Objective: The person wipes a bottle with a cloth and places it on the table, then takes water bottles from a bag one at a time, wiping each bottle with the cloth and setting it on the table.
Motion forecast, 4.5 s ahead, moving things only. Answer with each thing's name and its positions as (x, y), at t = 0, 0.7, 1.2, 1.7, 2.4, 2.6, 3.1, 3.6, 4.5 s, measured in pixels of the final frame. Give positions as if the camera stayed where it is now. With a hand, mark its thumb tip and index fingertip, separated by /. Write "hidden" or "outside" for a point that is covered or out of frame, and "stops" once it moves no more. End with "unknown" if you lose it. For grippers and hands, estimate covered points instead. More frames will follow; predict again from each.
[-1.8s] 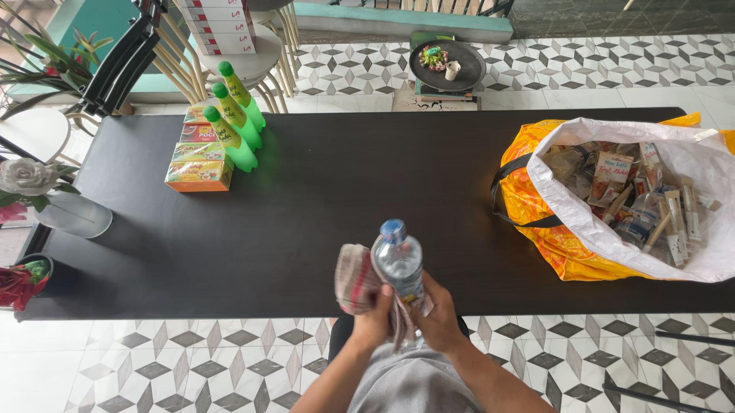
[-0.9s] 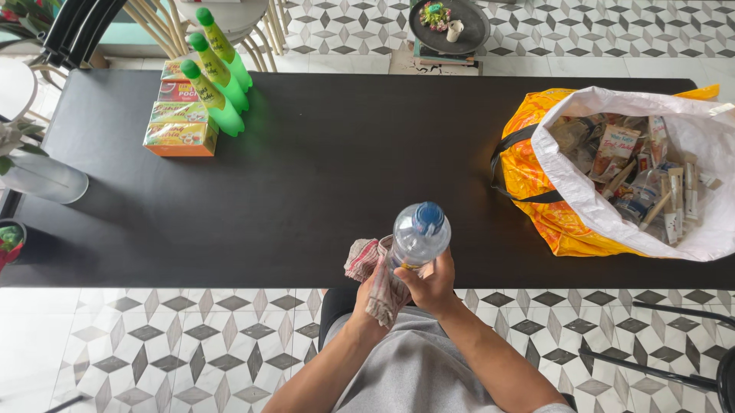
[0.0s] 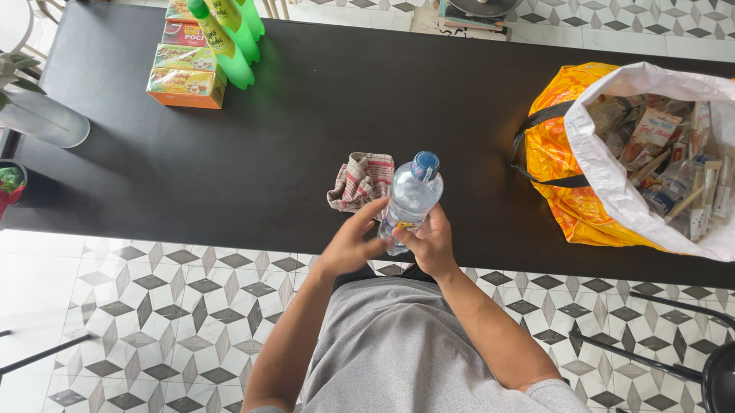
clear water bottle with blue cap: (410, 204) (286, 135) (268, 70) (273, 7) outside outside outside outside outside
left hand: (389, 236)/(390, 196) (320, 183)/(295, 159) (305, 126)/(280, 110) (302, 69)/(272, 51) (304, 63)/(276, 39) (309, 61)/(275, 40) (303, 53)/(269, 41) (298, 48)/(268, 39) (299, 42)/(270, 39)
right hand: (395, 231)/(406, 193) (344, 220)/(343, 179) (353, 221)/(351, 188) (352, 220)/(352, 189) (357, 222)/(356, 190) (357, 226)/(357, 196) (356, 227)/(356, 198) (362, 238)/(359, 206) (358, 219)/(359, 209)

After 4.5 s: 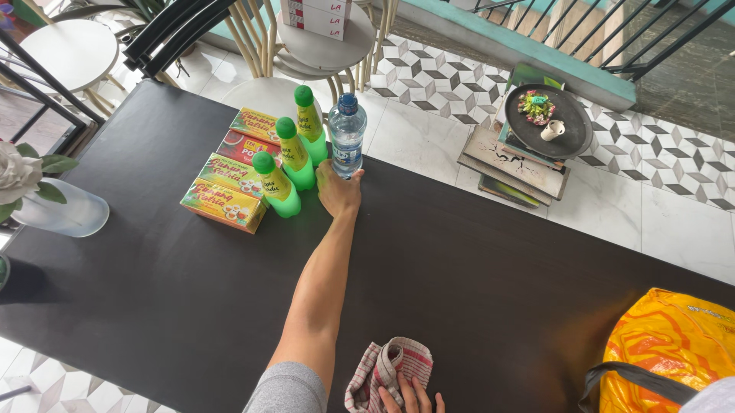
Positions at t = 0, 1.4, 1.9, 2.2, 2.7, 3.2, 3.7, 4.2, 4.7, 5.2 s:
clear water bottle with blue cap: (347, 137) (386, 164) stops
red and grey checked cloth: (388, 374) outside outside outside (441, 408) (416, 384) (415, 388) (459, 392) outside outside
left hand: (361, 170)/(331, 161) outside outside (446, 400)/(458, 394) (426, 411)/(435, 391) (400, 391)/(407, 372) (400, 395)/(408, 374) (437, 409)/(447, 378) outside outside
right hand: (378, 394)/(381, 379) outside outside outside outside outside outside outside outside outside

